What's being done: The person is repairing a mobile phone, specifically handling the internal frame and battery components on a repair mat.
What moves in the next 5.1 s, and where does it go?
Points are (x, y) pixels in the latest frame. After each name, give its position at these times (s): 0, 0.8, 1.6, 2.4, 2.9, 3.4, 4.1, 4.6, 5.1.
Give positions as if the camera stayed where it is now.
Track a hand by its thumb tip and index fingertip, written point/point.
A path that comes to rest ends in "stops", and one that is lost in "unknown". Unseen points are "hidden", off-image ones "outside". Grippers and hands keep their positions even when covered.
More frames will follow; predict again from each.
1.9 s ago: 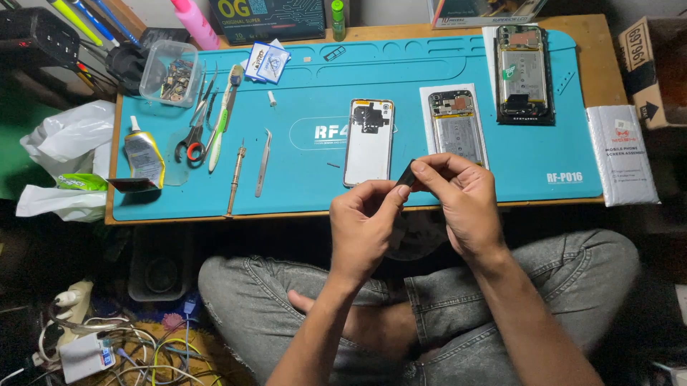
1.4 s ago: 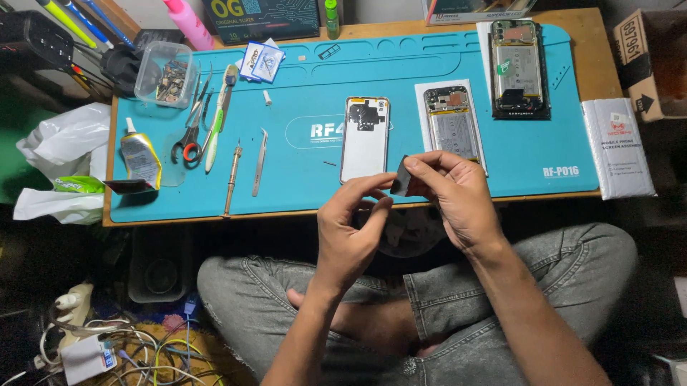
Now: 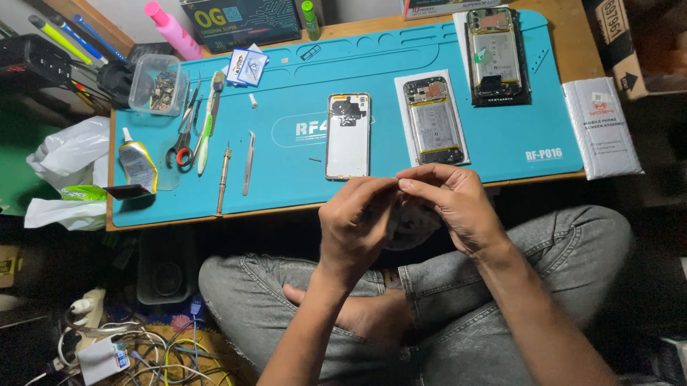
white phone back cover: (348, 136) (348, 136) (342, 138) (310, 127) (314, 133) (318, 128) (318, 125) (316, 130) (317, 131)
small black piece of film: (390, 188) (416, 198) hidden hidden hidden hidden hidden hidden hidden
left hand: (397, 191)/(398, 183) (404, 205)/(398, 192) (358, 182)/(327, 162) (321, 168)/(297, 149) (290, 182)/(284, 160) (302, 170)/(304, 167) (301, 167)/(302, 167) (299, 169)/(301, 171) (299, 172)/(301, 174)
right hand: (405, 185)/(403, 177) (444, 156)/(444, 147) (395, 160)/(394, 143) (381, 176)/(387, 161) (642, 252)/(629, 249) (553, 242)/(543, 234) (433, 246)/(440, 247) (436, 247)/(438, 250) (436, 254)/(443, 249)

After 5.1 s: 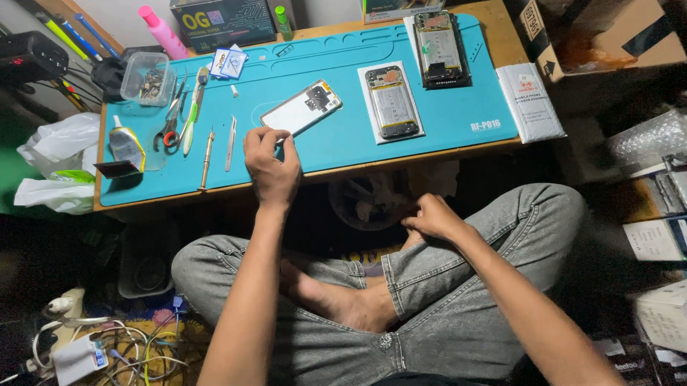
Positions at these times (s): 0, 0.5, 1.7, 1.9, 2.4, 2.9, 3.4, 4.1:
white phone back cover: (302, 109) (300, 112) (290, 110) (288, 102) (297, 107) (315, 108) (312, 109) (337, 112)
curved metal tweezers: (231, 143) (231, 143) (231, 143) (231, 143) (231, 143) (237, 143) (246, 131) (279, 135)
left hand: (287, 138)/(289, 139) (286, 139)/(287, 140) (276, 136)/(278, 137) (273, 129)/(274, 131) (288, 136)/(287, 135) (248, 139)/(235, 133) (245, 122)/(250, 122) (287, 122)/(288, 123)
right hand: (409, 224)/(416, 222) (416, 219)/(423, 222) (344, 154)/(341, 146) (326, 133)/(327, 123) (299, 126)/(311, 113) (310, 121)/(324, 96) (307, 121)/(317, 95) (318, 118)/(326, 89)

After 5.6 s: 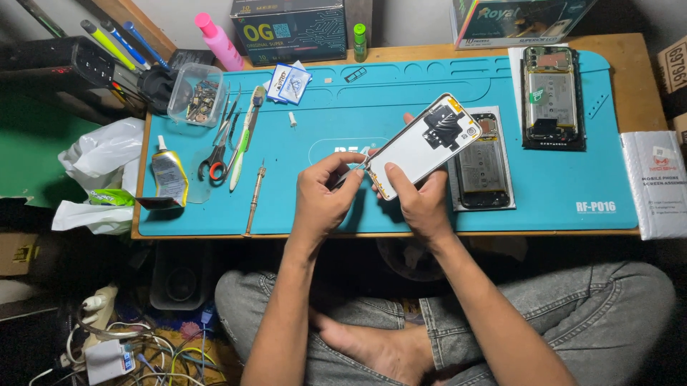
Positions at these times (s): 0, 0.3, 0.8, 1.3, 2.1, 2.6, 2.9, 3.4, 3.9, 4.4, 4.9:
white phone back cover: (423, 147) (424, 146) (423, 144) (421, 145) (417, 144) (415, 141) (416, 142) (408, 136) (411, 136) (412, 141) (409, 143)
curved metal tweezers: (349, 174) (350, 176) (346, 175) (347, 177) (344, 178) (345, 177) (345, 177) (354, 180) (348, 180) (343, 176) (332, 182)
left hand: (357, 173)/(366, 161) (361, 174)/(371, 159) (357, 174)/(364, 156) (358, 174)/(367, 163) (357, 175)/(366, 161) (357, 174)/(368, 166) (357, 174)/(367, 163) (360, 176)/(371, 165) (358, 175)/(369, 162) (348, 173)/(361, 159) (341, 182)/(349, 168)
right hand: (380, 158)/(378, 151) (388, 163)/(399, 121) (382, 158)/(387, 139) (382, 156)/(378, 151) (381, 160)/(378, 149) (382, 160)/(379, 158) (379, 156)/(376, 155) (382, 150)/(370, 156) (389, 154)/(384, 126) (404, 162)/(387, 125) (391, 164)/(387, 122)

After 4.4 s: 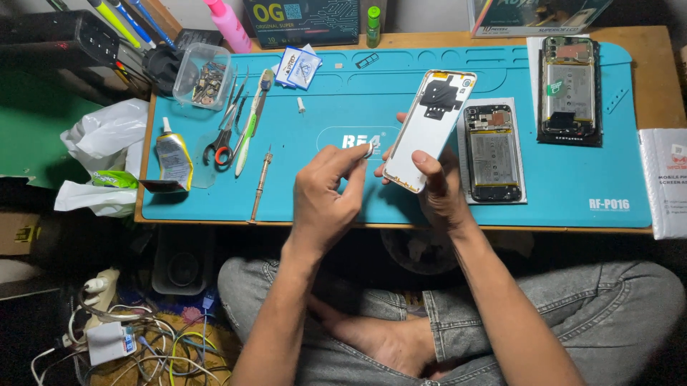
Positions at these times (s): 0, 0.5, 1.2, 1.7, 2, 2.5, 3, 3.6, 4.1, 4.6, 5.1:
white phone back cover: (427, 131) (424, 133) (425, 134) (423, 135) (421, 134) (419, 136) (422, 134) (418, 133) (413, 135) stops
curved metal tweezers: (355, 164) (341, 172) (353, 174) (353, 174) (351, 175) (350, 172) (349, 176) (345, 173) (332, 168) (313, 174) (300, 186)
left hand: (361, 162)/(374, 148) (353, 171)/(361, 156) (365, 168)/(372, 157) (366, 168)/(376, 161) (365, 173)/(372, 160) (365, 168)/(374, 167) (366, 171)/(372, 161) (363, 168)/(370, 164) (349, 161)/(355, 160) (353, 164)/(349, 148) (369, 159)/(372, 158)
right hand: (419, 152)/(401, 114) (405, 155)/(401, 112) (395, 162)/(395, 115) (396, 163)/(397, 114) (391, 160)/(392, 116) (395, 161)/(392, 119) (396, 161)/(396, 114) (393, 171)/(393, 119) (397, 159)/(389, 119) (397, 158)/(388, 121) (395, 156)/(386, 134)

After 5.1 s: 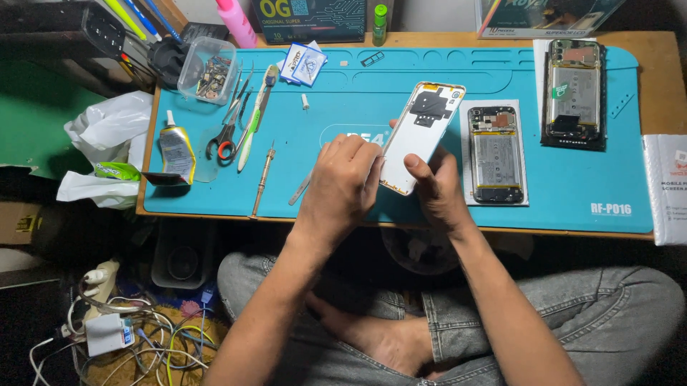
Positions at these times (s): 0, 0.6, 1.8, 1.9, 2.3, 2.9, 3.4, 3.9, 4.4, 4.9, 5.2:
white phone back cover: (422, 137) (424, 150) (408, 157) (409, 157) (408, 156) (412, 156) (411, 159) (409, 156) (412, 156) stops
thin black adhesive strip: hidden hidden (375, 125) (373, 119) (368, 100) (366, 125) (368, 147) (369, 142) (373, 140) stops
left hand: (376, 158)/(380, 157) (382, 162)/(385, 166) (358, 111)/(366, 117) (352, 101)/(362, 106) (348, 85)/(359, 89) (335, 126)/(337, 129) (337, 171)/(342, 165) (318, 166)/(317, 162) (333, 177)/(333, 178) (327, 179)/(325, 184) (314, 178)/(330, 175)
right hand: (404, 156)/(394, 133) (402, 172)/(408, 122) (396, 175)/(419, 93) (400, 176)/(418, 97) (402, 174)/(415, 96) (410, 156)/(423, 102) (436, 131)/(380, 139) (429, 143)/(431, 94) (433, 141)/(431, 94) (449, 126)/(391, 136) (450, 126)/(393, 133)

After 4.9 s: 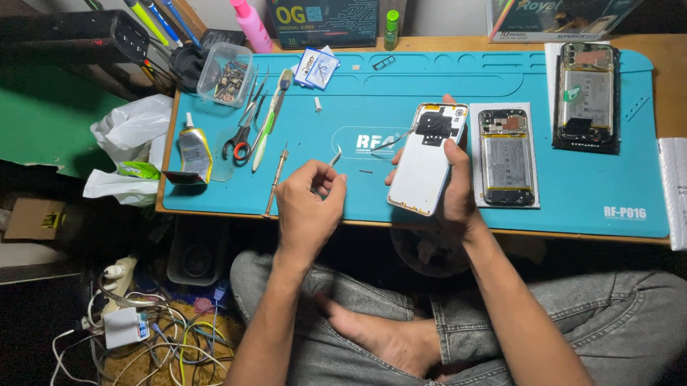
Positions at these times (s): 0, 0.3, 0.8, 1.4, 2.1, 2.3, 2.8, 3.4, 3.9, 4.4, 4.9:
curved metal tweezers: (334, 160) (334, 160) (334, 160) (353, 143) (409, 142) (409, 141) (409, 143) (419, 141) (415, 134) (421, 103) (433, 64)
left hand: (340, 180)/(337, 185) (327, 179)/(343, 176) (350, 180)/(354, 180) (347, 155)/(347, 153) (397, 150)/(400, 137) (397, 149)/(403, 139) (398, 150)/(405, 143) (398, 149)/(401, 138) (397, 148)/(405, 139) (396, 144)/(404, 135) (398, 139)/(405, 133)
right hand: (463, 129)/(404, 138) (464, 129)/(407, 136) (468, 129)/(409, 136) (446, 143)/(429, 113) (426, 165)/(443, 107) (426, 166)/(442, 108) (425, 170)/(439, 109) (423, 172)/(434, 111) (424, 171)/(435, 110) (421, 167)/(430, 104) (421, 169)/(430, 106)

